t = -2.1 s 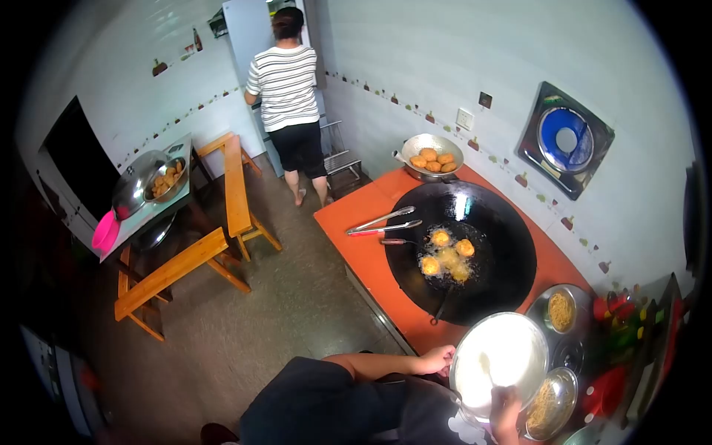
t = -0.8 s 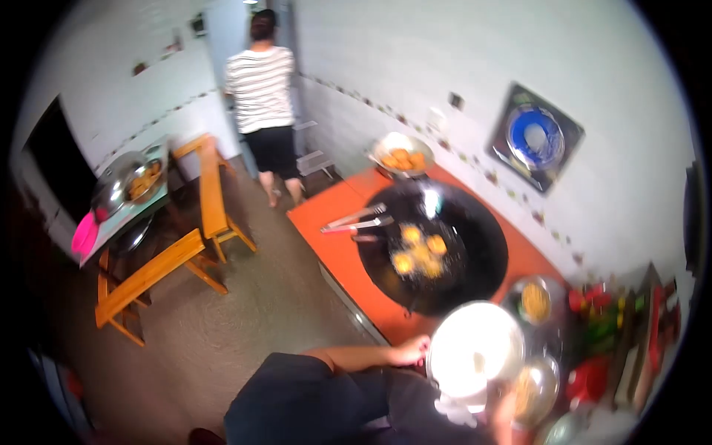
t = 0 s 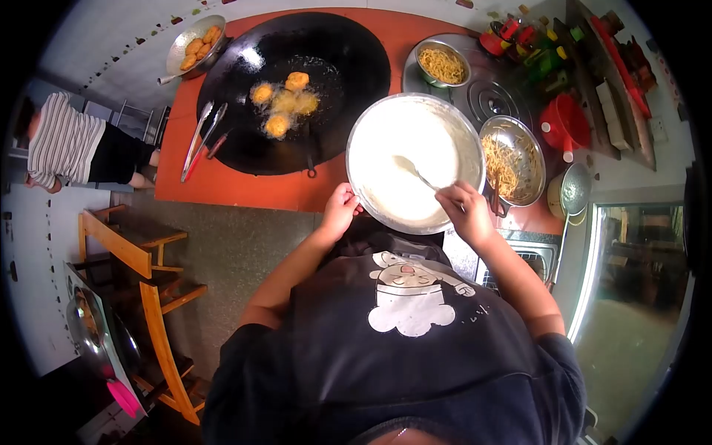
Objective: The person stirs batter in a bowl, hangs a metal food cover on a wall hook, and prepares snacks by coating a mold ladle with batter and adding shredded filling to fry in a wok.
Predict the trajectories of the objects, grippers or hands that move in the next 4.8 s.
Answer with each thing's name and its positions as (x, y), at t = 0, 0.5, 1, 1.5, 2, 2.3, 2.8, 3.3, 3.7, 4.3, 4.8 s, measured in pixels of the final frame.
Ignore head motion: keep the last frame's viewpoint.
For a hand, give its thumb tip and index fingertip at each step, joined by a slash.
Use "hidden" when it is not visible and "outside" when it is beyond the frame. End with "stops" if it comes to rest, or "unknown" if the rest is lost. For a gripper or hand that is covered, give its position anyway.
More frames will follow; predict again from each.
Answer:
large steel batter bowl: (416, 162) (386, 157) (386, 157) hidden hidden hidden hidden hidden hidden hidden hidden
long steel batter spoon: (423, 180) (420, 207) hidden hidden hidden hidden hidden hidden hidden hidden hidden
domed metal food cover: (85, 332) (85, 332) (85, 332) (85, 332) (85, 332) (85, 332) (92, 341) (94, 340) (87, 352) (99, 432) outside
left hand: (357, 196)/(360, 192) (325, 212)/(325, 217) (255, 306)/(259, 306) (212, 381)/(213, 380) (185, 415)/(187, 413) (148, 417)/(149, 416) (131, 409)/(132, 408) (141, 422)/(140, 421) (135, 413)/(137, 412) outside outside
right hand: (441, 200)/(443, 197) (447, 246)/(431, 236) (294, 267)/(289, 262) (149, 336)/(147, 337) (119, 387)/(120, 384) (109, 386)/(110, 384) (76, 350)/(73, 342) (73, 346)/(69, 340) (67, 359)/(63, 352) unknown

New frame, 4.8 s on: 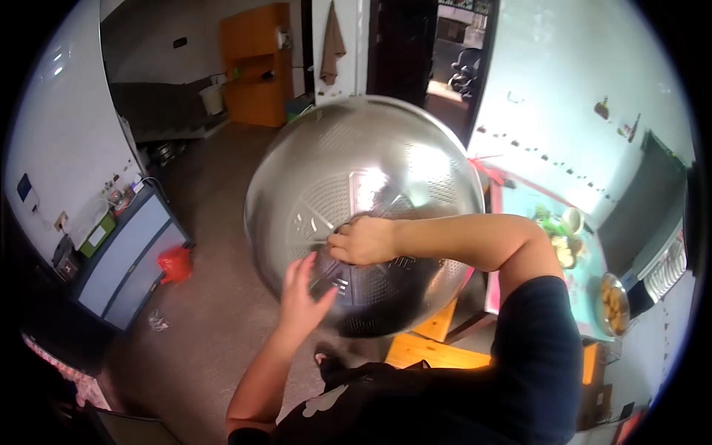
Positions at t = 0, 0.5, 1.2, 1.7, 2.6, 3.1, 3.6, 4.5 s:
domed metal food cover: (365, 214) (232, 178) (240, 114) (268, 80) (307, 30) (319, 27) (326, 38) (335, 54)
left hand: (331, 291)/(313, 255) (234, 205)/(215, 177) (225, 146)/(222, 139) (257, 121)/(254, 115) (299, 53)/(297, 49) (310, 52)/(306, 48) (311, 60)/(307, 54) (347, 216)/(348, 215)
right hand: (354, 258)/(341, 248) (229, 204)/(219, 191) (299, 92)/(302, 84) (308, 50)/(308, 53) outside outside (376, 49)/(375, 48) (278, 268)/(279, 273)

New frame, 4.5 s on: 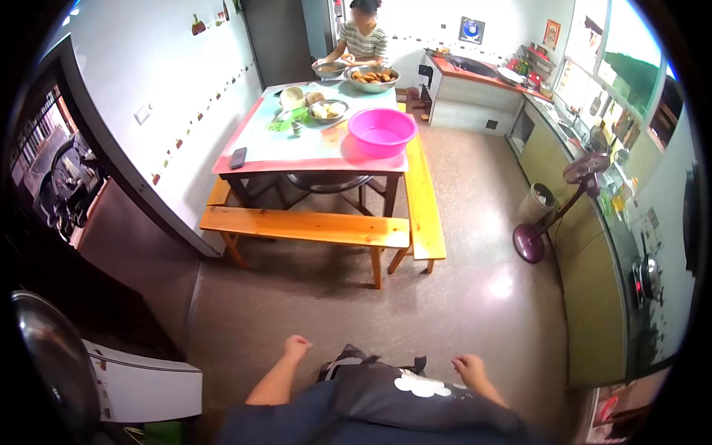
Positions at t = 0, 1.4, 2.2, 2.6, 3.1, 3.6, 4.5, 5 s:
red-handled metal tongs: hidden (457, 67) (457, 67) (457, 67) (468, 59) (491, 64) (492, 67) (485, 71)
left hand: (312, 345)/(308, 344) (476, 175)/(473, 179) (486, 110)/(484, 112) (461, 72)/(456, 70) (472, 61)/(470, 62) (467, 66)/(465, 65) (479, 67)/(480, 67) (477, 67)/(477, 68)
right hand: (453, 363)/(455, 361) (535, 165)/(535, 166) (524, 114)/(523, 114) (497, 86)/(496, 86) (479, 61)/(477, 64) (491, 64)/(491, 66) (496, 66)/(499, 69) (488, 69)/(492, 71)

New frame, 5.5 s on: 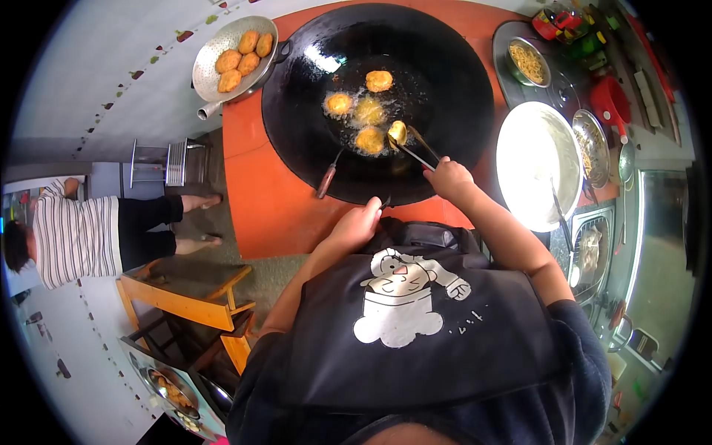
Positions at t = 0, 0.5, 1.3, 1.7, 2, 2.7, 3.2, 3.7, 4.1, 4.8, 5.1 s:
red-handled metal tongs: (416, 150) (413, 153) (441, 177) (423, 146) (419, 128) (405, 93) (403, 77) (433, 86) (405, 153) (419, 150) (419, 138)
black mold ladle: (392, 178) (392, 178) (385, 160) (367, 152) (365, 156) (365, 168) (375, 164) (368, 173) (333, 188) (340, 196) (339, 195)
round golden fritter: (397, 133) (396, 132) (410, 112) (410, 112) (410, 112) (384, 74) (378, 62) (359, 68) stops
round golden fritter: (370, 140) (370, 140) (370, 140) (370, 140) (370, 140) (370, 140) (370, 140) (370, 140) (370, 140) (390, 138) (398, 132)
left hand: (380, 213)/(376, 211) (377, 218)/(376, 212) (375, 202)/(372, 199) (349, 213)/(350, 212) (349, 219)/(350, 219) (352, 235)/(354, 235) (363, 233)/(364, 233) (343, 233)/(345, 235) (298, 256)/(302, 258) (309, 258)/(312, 261) (309, 259)/(313, 263)
right hand: (426, 171)/(447, 169) (421, 176)/(433, 176) (449, 202)/(462, 194) (441, 167)/(443, 159) (436, 141)/(439, 132) (429, 104)/(430, 94) (426, 82)/(428, 75) (453, 105)/(466, 96) (420, 175)/(439, 160) (445, 162)/(451, 148) (443, 149)/(444, 141)

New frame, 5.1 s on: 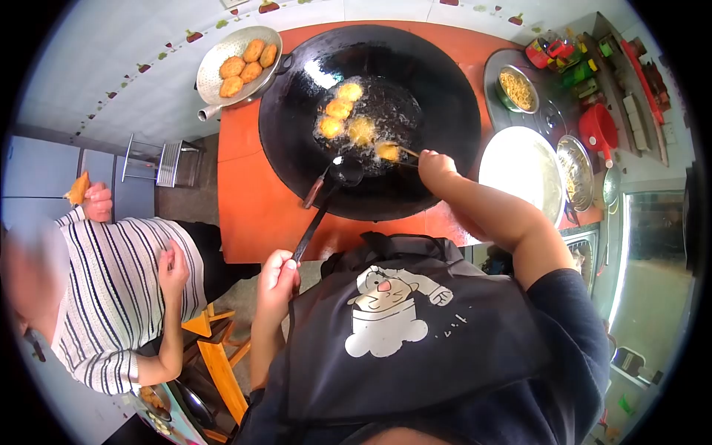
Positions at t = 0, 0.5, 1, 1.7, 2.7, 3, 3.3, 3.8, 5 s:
red-handled metal tongs: (406, 157) (432, 139) (375, 128) (357, 96) (346, 132) (356, 99) (362, 120) (393, 112) (275, 190)
black mold ladle: (326, 202) (341, 198) (344, 196) (336, 187) (345, 189) (346, 186) (354, 184) (347, 182) (339, 207)
round golden fritter: (387, 151) (401, 124) (398, 113) stops
round golden fritter: (330, 127) (330, 127) (330, 127) (330, 127) (336, 137) (341, 113) stops
darker golden fritter: (339, 109) (339, 109) (339, 109) (322, 98) (364, 95) stops
left hand: (293, 261)/(296, 266) (311, 250)/(314, 253) (322, 246)/(325, 249) (322, 243)/(326, 243) (331, 239)/(333, 240) (332, 237)/(334, 238) (335, 236)/(338, 237) (323, 226)/(324, 229) (320, 273)/(326, 262)
right hand: (428, 169)/(430, 162) (446, 149)/(459, 145) (390, 137)/(401, 126) (374, 97)/(377, 90) (357, 132)/(356, 126) (367, 101)/(370, 97) (376, 119)/(377, 118) (400, 127)/(416, 124) (271, 207)/(299, 203)

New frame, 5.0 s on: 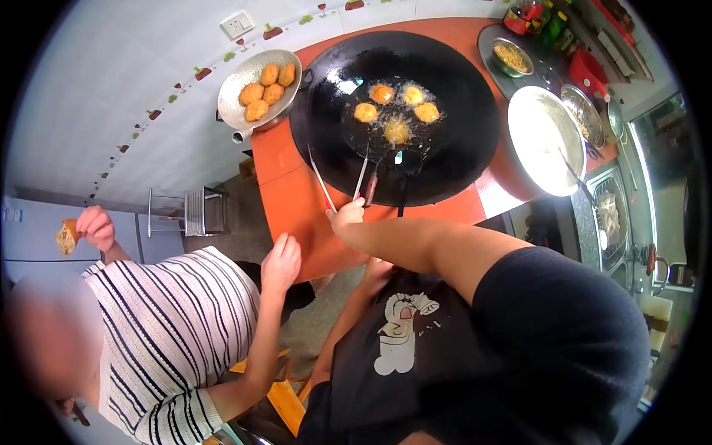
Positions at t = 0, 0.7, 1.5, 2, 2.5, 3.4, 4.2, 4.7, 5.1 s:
long steel batter spoon: (574, 175) (574, 175) (574, 175) (579, 145) (577, 140) (592, 140) (592, 139) (591, 136) (592, 167)
red-handled metal tongs: (338, 187) (501, 99) stops
black mold ladle: (405, 189) (402, 208) (466, 158) (526, 158) (529, 168) (586, 149) (592, 151) (595, 145) (604, 136)
left hand: (402, 258)/(405, 247) (353, 236)/(355, 224) (457, 219)/(453, 224) (533, 216)/(537, 221) (540, 220)/(542, 225) (580, 186)/(580, 198) (583, 193)/(583, 205) (587, 182)/(586, 194) (602, 173)/(597, 175)
right hand: (329, 213)/(357, 203) (341, 248)/(343, 246) (591, 216)/(591, 189) (597, 164)/(595, 156) (597, 157)/(596, 152) (621, 158)/(615, 157) (611, 174)/(613, 166) (625, 162)/(618, 159) (615, 184)/(610, 182)

